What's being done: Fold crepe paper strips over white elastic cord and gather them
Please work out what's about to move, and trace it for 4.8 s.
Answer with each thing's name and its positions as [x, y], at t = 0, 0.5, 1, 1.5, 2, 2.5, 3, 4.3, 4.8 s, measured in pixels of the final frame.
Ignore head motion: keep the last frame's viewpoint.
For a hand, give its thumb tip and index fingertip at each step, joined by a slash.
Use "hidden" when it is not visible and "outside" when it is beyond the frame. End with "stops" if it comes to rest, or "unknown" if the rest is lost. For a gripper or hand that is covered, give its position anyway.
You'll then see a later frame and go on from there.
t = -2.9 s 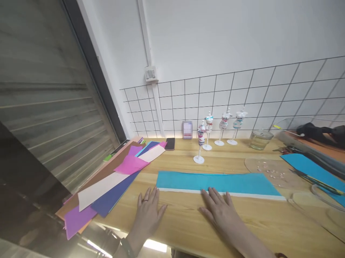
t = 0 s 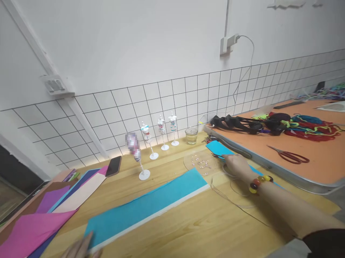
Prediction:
blue crepe paper strip with white edge: [151, 205] [156, 202] [164, 211] [158, 207] [146, 181] [149, 182] [150, 190] [148, 219] [157, 194]
black and yellow thread snips: hidden hidden [254, 220] [231, 209] [226, 197] [222, 192] [220, 193] [185, 153] [172, 142]

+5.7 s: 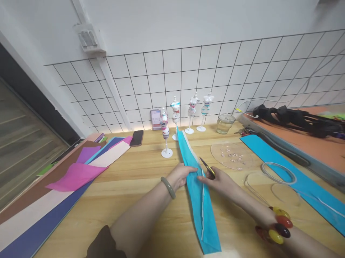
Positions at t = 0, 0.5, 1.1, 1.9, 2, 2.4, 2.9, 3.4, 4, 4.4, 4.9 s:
blue crepe paper strip with white edge: [195, 179] [194, 180] [196, 181] [199, 177] [201, 179] [194, 182] [194, 185] [193, 184] [185, 161] [181, 150] [182, 151]
black and yellow thread snips: [208, 168] [204, 180] [223, 234] [253, 225] [256, 225] [262, 217] [204, 181] [210, 173] [204, 151] [201, 153] [201, 156]
left hand: [199, 170]/[199, 167] [199, 168]/[198, 166] [194, 161]/[196, 163] [204, 171]/[200, 167] [203, 171]/[200, 167] [198, 175]/[196, 170] [203, 179]/[198, 171] [199, 172]/[195, 168] [196, 178]/[197, 169] [188, 169]/[188, 160] [199, 173]/[198, 163]
right hand: [199, 177]/[208, 178] [199, 195]/[208, 191] [229, 237]/[221, 227] unknown

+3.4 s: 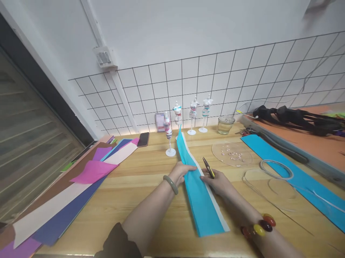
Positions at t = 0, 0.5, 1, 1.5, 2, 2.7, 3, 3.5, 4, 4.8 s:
blue crepe paper strip with white edge: [194, 178] [186, 158] [183, 148] [183, 149] [174, 149] [171, 148] [170, 149] [174, 152] [168, 149] [171, 151]
black and yellow thread snips: [209, 168] [203, 149] [200, 151] [201, 153] [198, 154] [194, 155] [193, 162] [197, 157] [192, 165] [191, 167]
left hand: [199, 168]/[196, 164] [195, 171]/[196, 164] [189, 164]/[189, 156] [197, 166]/[198, 159] [185, 157]/[184, 156] [180, 154]/[177, 152] [181, 156]/[177, 152] [188, 162]/[185, 159] [179, 155]/[175, 151] [184, 159]/[179, 154]
right hand: [200, 176]/[201, 172] [193, 154]/[195, 155] [192, 156]/[195, 160] [192, 158]/[196, 163] [188, 160]/[194, 162] [192, 156]/[194, 166] [192, 156]/[196, 169] [188, 162]/[192, 167] [191, 158]/[191, 171] [189, 160]/[191, 173]

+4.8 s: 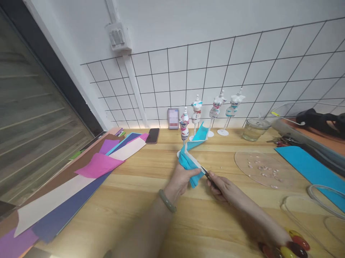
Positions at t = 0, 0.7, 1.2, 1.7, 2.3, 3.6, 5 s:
left hand: [203, 170]/[196, 161] [204, 169]/[198, 162] [203, 169]/[198, 162] [203, 170]/[198, 163] [204, 171]/[200, 164] [203, 169]/[198, 162] [208, 172]/[204, 165]
right hand: [209, 172]/[210, 187] [208, 172]/[212, 188] [208, 172]/[214, 188] [208, 172]/[214, 188] [209, 172]/[211, 187] [208, 172]/[212, 187] [210, 171]/[218, 188]

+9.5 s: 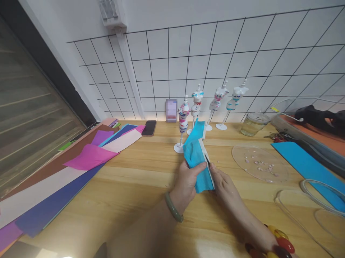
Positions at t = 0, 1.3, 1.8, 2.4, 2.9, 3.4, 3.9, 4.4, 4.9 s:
black and yellow thread snips: hidden [204, 172] [206, 171] [207, 170] [206, 166] [206, 166] [206, 167] [209, 167] [211, 164]
left hand: [208, 163]/[202, 156] [198, 154]/[193, 154] [203, 159]/[198, 157] [205, 161]/[201, 161] [205, 161]/[199, 160] [204, 162]/[199, 159] [200, 158]/[198, 158] [206, 163]/[205, 161] [194, 154]/[205, 156]

